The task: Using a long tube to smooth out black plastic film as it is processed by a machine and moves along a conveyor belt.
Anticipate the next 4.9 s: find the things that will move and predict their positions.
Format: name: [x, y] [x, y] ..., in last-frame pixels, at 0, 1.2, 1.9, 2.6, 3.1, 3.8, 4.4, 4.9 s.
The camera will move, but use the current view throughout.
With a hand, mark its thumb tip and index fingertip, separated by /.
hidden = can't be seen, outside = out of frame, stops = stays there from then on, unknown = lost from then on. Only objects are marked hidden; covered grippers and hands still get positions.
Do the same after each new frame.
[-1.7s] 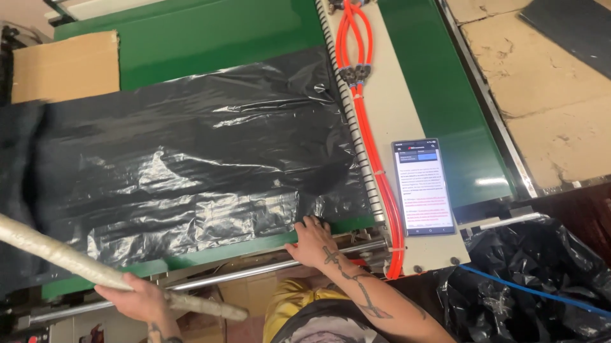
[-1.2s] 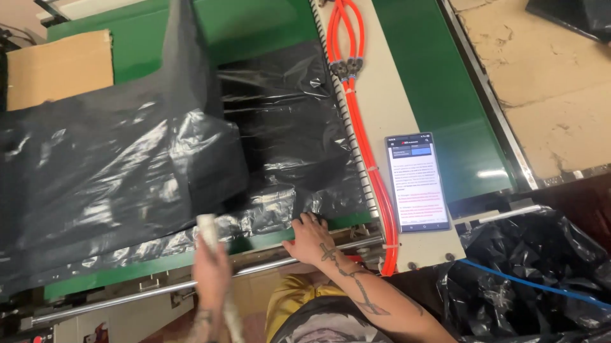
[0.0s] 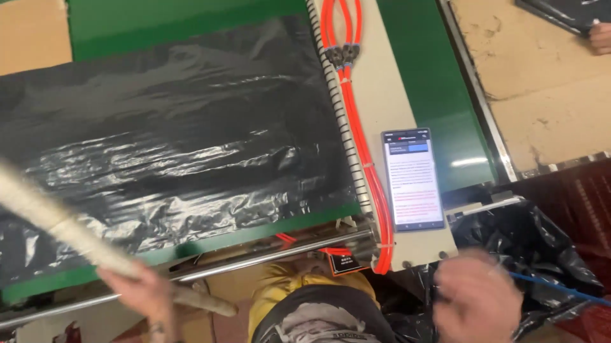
long white wrapped tube: [100, 252] [254, 175] [95, 284] [282, 184] [134, 208] [151, 240] [277, 175] [90, 251]
left hand: [137, 263]/[103, 268] [244, 235]/[229, 211] [103, 277]/[75, 290] [275, 232]/[263, 207] [165, 249]/[138, 239] [165, 244]/[137, 234] [269, 232]/[254, 208] [118, 262]/[89, 260]
right hand: [429, 313]/[432, 289] [417, 253]/[434, 206] [413, 238]/[430, 198] [401, 255]/[414, 224] [409, 248]/[426, 213] [409, 241]/[426, 205] [411, 241]/[433, 203] [409, 240]/[432, 207]

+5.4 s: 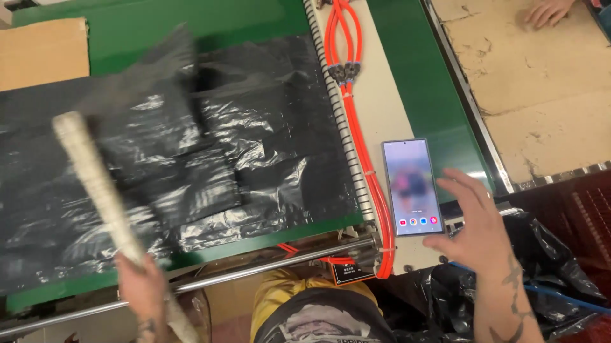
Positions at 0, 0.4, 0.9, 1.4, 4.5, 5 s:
long white wrapped tube: [124, 238] [281, 187] [90, 242] [82, 282] [16, 292] outside
left hand: [151, 257]/[127, 252] [271, 237]/[259, 212] [125, 266]/[93, 265] [96, 282]/[62, 291] [38, 294]/[12, 295] [29, 303]/outside
right hand: [422, 243]/[435, 181] [415, 203]/[419, 150] [419, 219]/[430, 169] [417, 236]/[425, 172] unknown

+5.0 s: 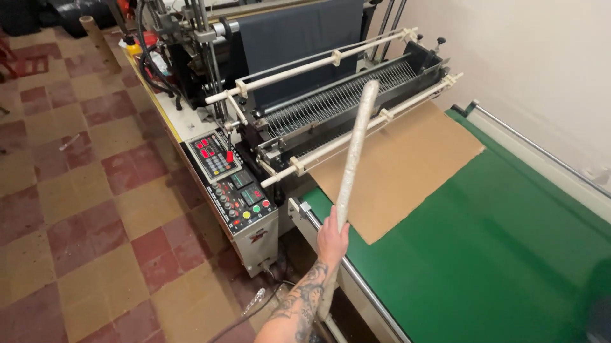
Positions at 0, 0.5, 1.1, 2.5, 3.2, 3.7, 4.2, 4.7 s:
long white wrapped tube: [345, 195] [352, 214] outside [359, 215] [418, 261] outside [364, 216] [364, 220]
black plastic film sheets: hidden [396, 180] [445, 230] [469, 269] [470, 263] [453, 250] [483, 275] [483, 275]
left hand: [349, 225]/[335, 207] [354, 229]/[345, 209] outside [355, 240]/[344, 219] [409, 287]/[400, 263] outside [356, 244]/[347, 222] [362, 244]/[354, 222]

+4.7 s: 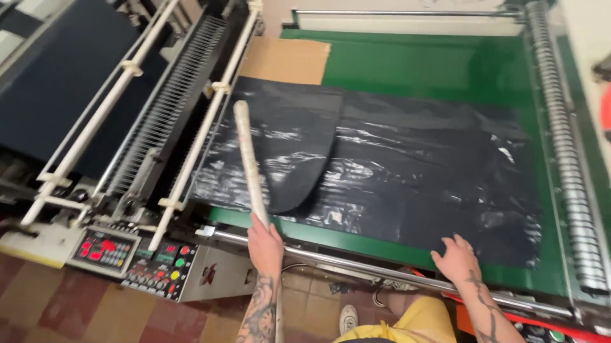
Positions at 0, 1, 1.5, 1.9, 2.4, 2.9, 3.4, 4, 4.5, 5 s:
long white wrapped tube: [258, 205] [321, 207] [247, 199] [328, 205] [415, 220] [262, 198] [273, 200] [413, 220] [277, 193] [260, 192]
black plastic film sheets: [372, 167] [372, 167] [372, 167] [364, 162] [359, 163] [368, 168] [368, 168] [356, 164] [356, 160] [384, 161]
left hand: [271, 225]/[251, 214] [317, 235]/[307, 215] [261, 213]/[240, 207] [335, 225]/[320, 211] [405, 250]/[399, 226] [273, 222]/[255, 210] [283, 218]/[267, 206] [405, 249]/[399, 226] [285, 233]/[270, 219] [272, 210]/[253, 201]
right hand: [433, 251]/[445, 239] [444, 241]/[450, 252] [429, 247]/[446, 238] [431, 247]/[443, 236] [436, 241]/[443, 243] [430, 246]/[444, 238] [431, 247]/[444, 238] [438, 244]/[455, 236] [504, 236]/[544, 237] [452, 205]/[471, 193]

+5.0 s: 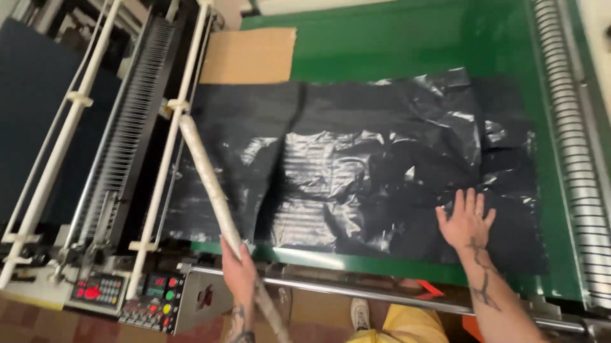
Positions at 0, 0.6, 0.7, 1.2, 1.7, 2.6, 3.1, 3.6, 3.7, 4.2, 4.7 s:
long white wrapped tube: [227, 227] [430, 238] [418, 235] [410, 182] [215, 231] [395, 241] [222, 251] [306, 226] [355, 242] [408, 246] [205, 240]
black plastic film sheets: [358, 171] [324, 179] [319, 181] [313, 178] [336, 198] [336, 198] [336, 198] [332, 198] [330, 202] [352, 218] [352, 218]
left hand: [242, 246]/[222, 237] [415, 280]/[408, 252] [405, 279]/[397, 250] [411, 200]/[403, 176] [227, 248]/[208, 237] [385, 278]/[378, 248] [239, 258]/[216, 255] [310, 256]/[294, 236] [357, 266]/[343, 242] [396, 283]/[387, 253] [226, 261]/[203, 252]
right hand: [440, 209]/[461, 192] [474, 247]/[484, 245] [462, 266]/[471, 283] [437, 249]/[461, 238] [437, 247]/[460, 235] [444, 284]/[454, 280] [421, 256]/[437, 243] [427, 264]/[438, 245] [427, 263]/[438, 245] [427, 271]/[431, 262] [438, 251]/[453, 237]

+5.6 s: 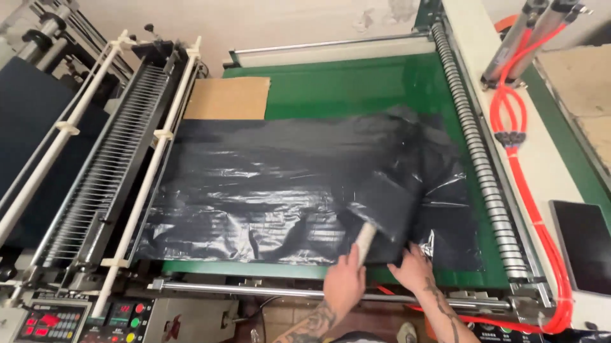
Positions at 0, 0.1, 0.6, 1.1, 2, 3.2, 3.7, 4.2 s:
long white wrapped tube: [364, 243] [374, 229] [277, 231] [196, 256] [340, 235] [192, 258] [185, 257] [190, 264]
left hand: [363, 268]/[355, 245] [368, 266]/[360, 243] [283, 261]/[269, 246] [210, 261]/[187, 258] [333, 274]/[324, 251] [212, 272]/[185, 269] [209, 275]/[184, 274] [210, 277]/[190, 276]
right hand: [388, 264]/[400, 245] [385, 262]/[400, 265] [418, 238]/[448, 229] [396, 247]/[410, 242] [415, 240]/[415, 251] unknown

